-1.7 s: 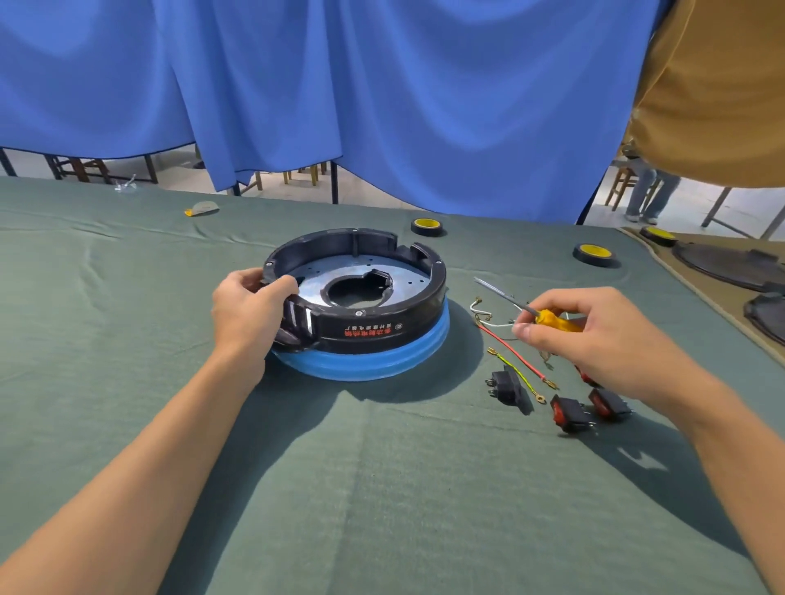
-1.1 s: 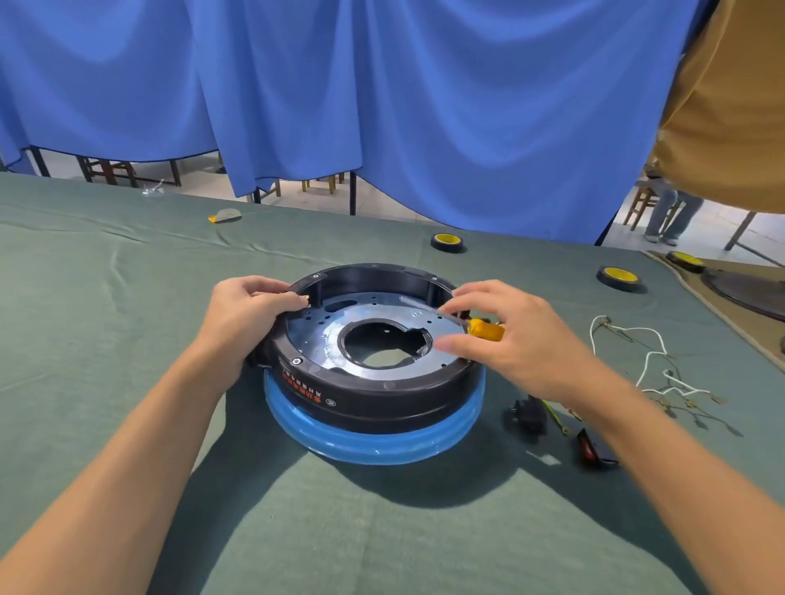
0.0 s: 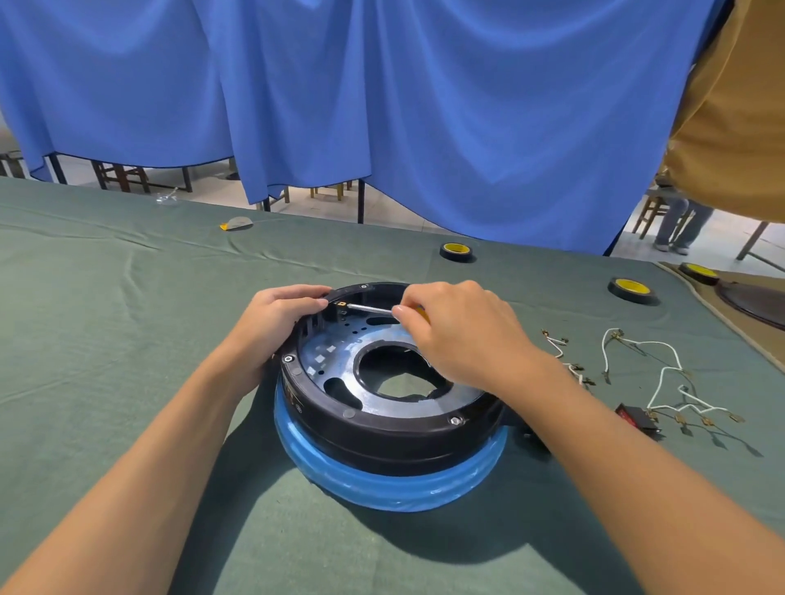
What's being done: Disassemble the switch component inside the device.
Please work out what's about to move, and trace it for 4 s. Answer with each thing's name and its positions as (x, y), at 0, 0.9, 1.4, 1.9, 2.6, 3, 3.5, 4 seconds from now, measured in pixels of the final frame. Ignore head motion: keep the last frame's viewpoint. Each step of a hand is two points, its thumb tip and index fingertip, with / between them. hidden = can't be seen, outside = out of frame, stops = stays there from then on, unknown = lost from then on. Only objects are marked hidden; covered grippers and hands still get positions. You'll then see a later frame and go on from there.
yellow-handled screwdriver: (383, 312) (377, 313) (364, 315) (364, 321) (365, 317) (359, 314) (358, 314) (367, 319)
right hand: (395, 300)/(404, 320) (381, 297)/(387, 318) (375, 306)/(381, 337) (374, 310)/(385, 338) (378, 308)/(387, 336) (373, 308)/(387, 338) (372, 310)/(383, 343) (380, 309)/(400, 341)

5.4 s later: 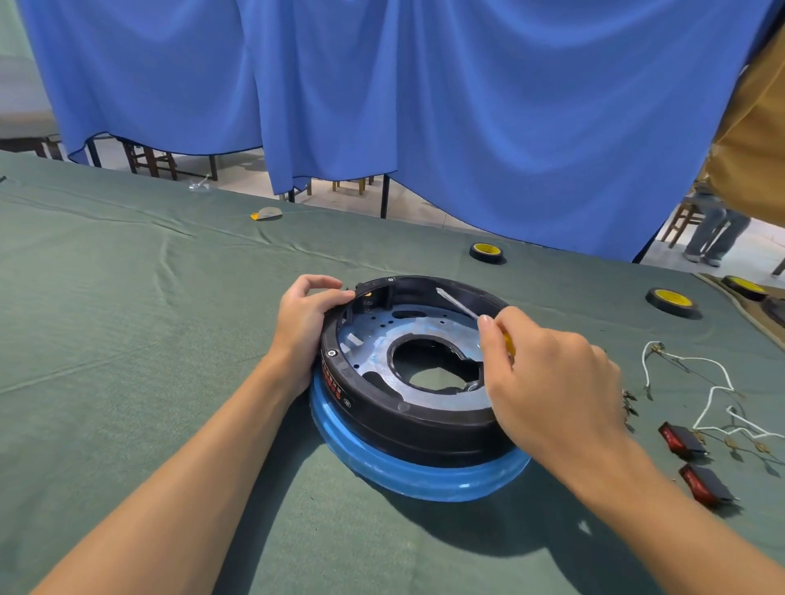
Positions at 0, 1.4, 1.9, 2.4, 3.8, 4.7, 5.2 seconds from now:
round black and blue appliance housing: (420, 385) (409, 325) (409, 315) (405, 309) (367, 317) stops
yellow-handled screwdriver: (481, 319) (513, 303) (478, 301) (477, 298) (486, 366) (461, 354) (471, 356)
red and black rocker switch: hidden (330, 331) (352, 328) (378, 327) (460, 319) (468, 313) (468, 309)
left hand: (350, 297)/(343, 288) (323, 286)/(340, 268) (309, 311)/(336, 276) (332, 314)/(348, 294) (439, 329)/(413, 342) (436, 326)/(416, 322) (434, 330)/(417, 323)
right hand: (488, 320)/(513, 360) (478, 306)/(502, 304) (452, 308)/(473, 308) (438, 296)/(459, 303) (482, 363)/(490, 394) (451, 355)/(437, 367) (460, 350)/(447, 366)

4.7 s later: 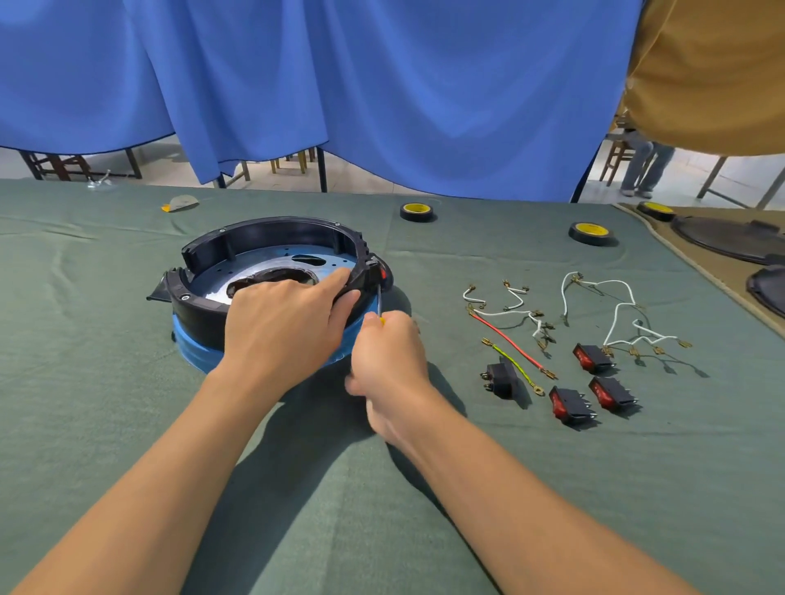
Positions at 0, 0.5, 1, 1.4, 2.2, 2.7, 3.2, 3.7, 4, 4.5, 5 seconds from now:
yellow-handled screwdriver: (380, 314) (389, 314) (387, 304) (431, 288) (397, 247) (479, 265) (497, 317) (584, 375) (575, 393) (569, 389) (576, 388)
black power socket: (500, 379) (500, 379) (500, 379) (500, 379) (500, 379) (500, 379) (500, 379) (499, 381) (483, 366) (442, 311) (437, 307)
red and black rocker switch: (383, 272) (381, 269) (385, 275) (374, 274) (376, 261) (463, 294) (482, 335) (573, 390) (558, 408) (547, 406) (539, 427)
left hand: (349, 290)/(333, 290) (347, 295)/(334, 291) (346, 295)/(332, 293) (344, 293)/(332, 291) (342, 293)/(326, 296) (342, 292)/(325, 303) (338, 296)/(324, 288) (502, 398)/(507, 356) (510, 380)/(505, 355) (415, 310)/(447, 300) (461, 320)/(466, 311)
right hand: (370, 317)/(358, 331) (380, 311)/(366, 328) (379, 297)/(366, 310) (422, 286)/(409, 298) (374, 272)/(373, 237) (438, 281)/(451, 289) (454, 347)/(467, 339) (527, 404)/(546, 389) (522, 421)/(538, 407) (515, 416)/(533, 404) (529, 396)/(540, 396)

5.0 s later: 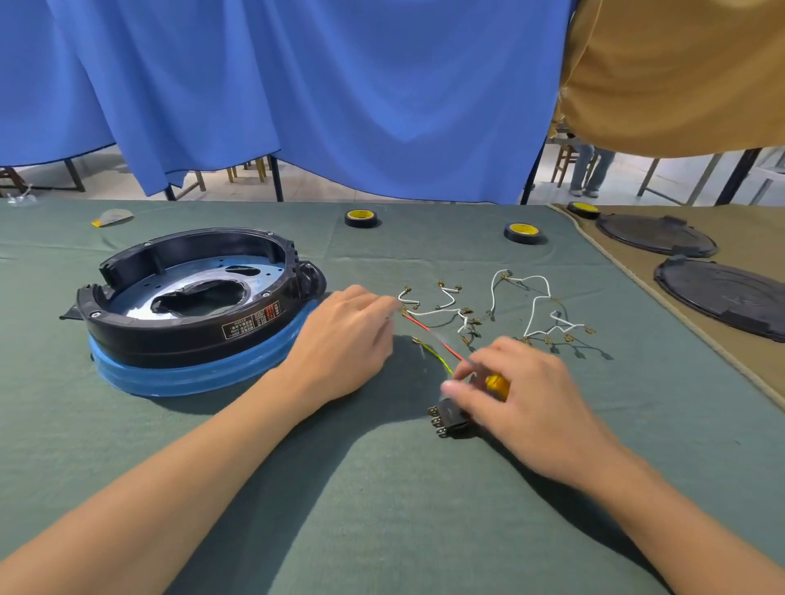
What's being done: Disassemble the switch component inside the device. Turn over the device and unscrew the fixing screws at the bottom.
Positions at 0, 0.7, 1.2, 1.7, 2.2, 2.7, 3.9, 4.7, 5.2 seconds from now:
round black and blue appliance housing: (199, 310) (199, 310) (199, 310) (199, 310) (199, 310) (192, 310) (192, 289) (219, 218) (225, 257)
yellow-handled screwdriver: (486, 378) (513, 371) (535, 359) (541, 356) (470, 350) (525, 334) (357, 288) (341, 298) (374, 235)
red and black rocker switch: (451, 417) (405, 362) (393, 379) (394, 388) stops
red and black rocker switch: hidden hidden hidden (506, 370) (381, 443) stops
red and black rocker switch: (510, 349) (510, 349) (510, 349) (510, 348) (510, 348) (511, 347) (455, 449) stops
left hand: (388, 322)/(394, 312) (430, 383)/(415, 362) (401, 395)/(390, 368) (380, 367)/(380, 339) (267, 311)/(255, 298) (261, 315)/(259, 286) (256, 293)/(219, 298) (124, 99)/(154, 147) (115, 199)/(133, 227)
right hand: (445, 388)/(456, 388) (471, 402)/(464, 372) (496, 375)/(484, 356) (492, 396)/(493, 377) (421, 376)/(416, 347) (520, 360)/(492, 344) (314, 303)/(321, 304) (300, 253)/(306, 279) (343, 271)/(354, 267)

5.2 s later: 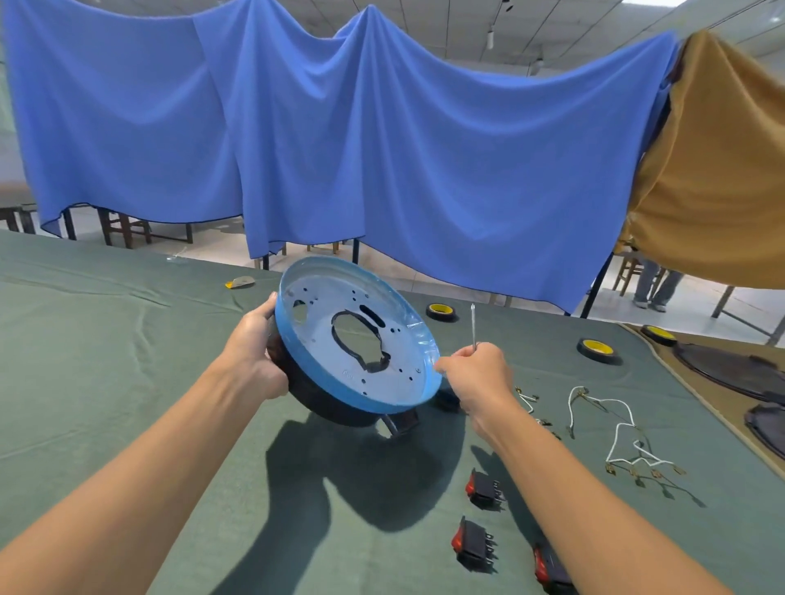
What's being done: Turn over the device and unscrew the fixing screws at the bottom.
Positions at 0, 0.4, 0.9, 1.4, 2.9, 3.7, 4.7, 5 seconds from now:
round black and blue appliance housing: (353, 341) (338, 360) (333, 365) (342, 372) (324, 390) stops
yellow-handled screwdriver: (473, 341) (446, 348) (437, 349) (429, 349) stops
left hand: (293, 290)/(306, 314) (263, 354)/(273, 346) (267, 355)/(249, 351) (344, 352)/(341, 353) (375, 393)/(316, 410) (351, 375)/(339, 395) (326, 356)/(332, 358) (306, 352)/(319, 350)
right hand: (442, 367)/(453, 366) (423, 365)/(432, 368) (412, 362)/(422, 370) (412, 367)/(421, 380) (416, 354)/(405, 342) (414, 351)/(406, 342) (414, 350)/(403, 346) (415, 350)/(401, 347)

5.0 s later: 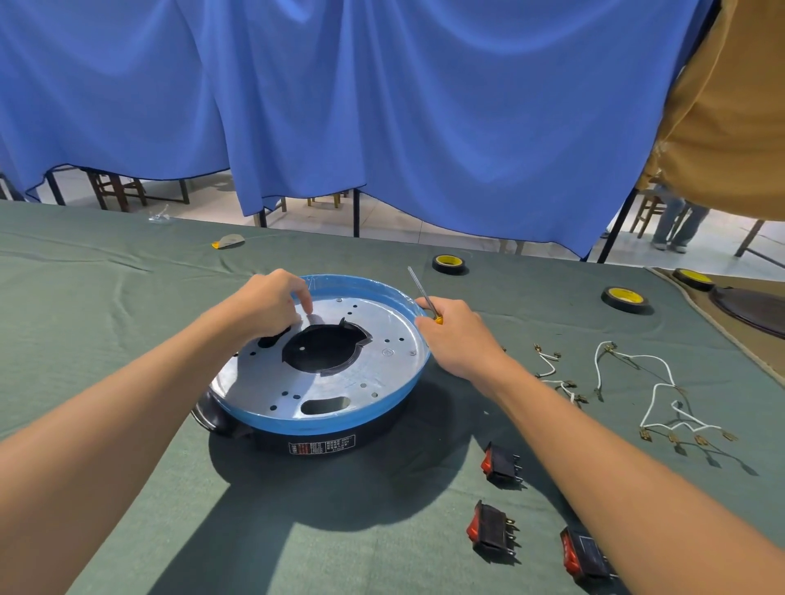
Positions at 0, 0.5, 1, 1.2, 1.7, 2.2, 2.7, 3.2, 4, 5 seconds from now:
yellow-handled screwdriver: (434, 312) (432, 312) (431, 312) (423, 306) (427, 306) (474, 269) (447, 278) (442, 279) (423, 294) (420, 297)
left hand: (297, 317)/(311, 314) (350, 317)/(342, 311) (350, 314)/(329, 302) (343, 319)/(319, 315) (345, 308)/(343, 296) (409, 361)/(413, 351) (404, 362)/(412, 358) stops
right hand: (420, 311)/(404, 307) (417, 311)/(403, 310) (422, 311)/(406, 319) (418, 309)/(401, 305) (436, 309)/(448, 298) (455, 267)/(476, 238) (432, 261)/(442, 237) (424, 265)/(431, 241) (399, 269)/(438, 265) (381, 294)/(418, 294)

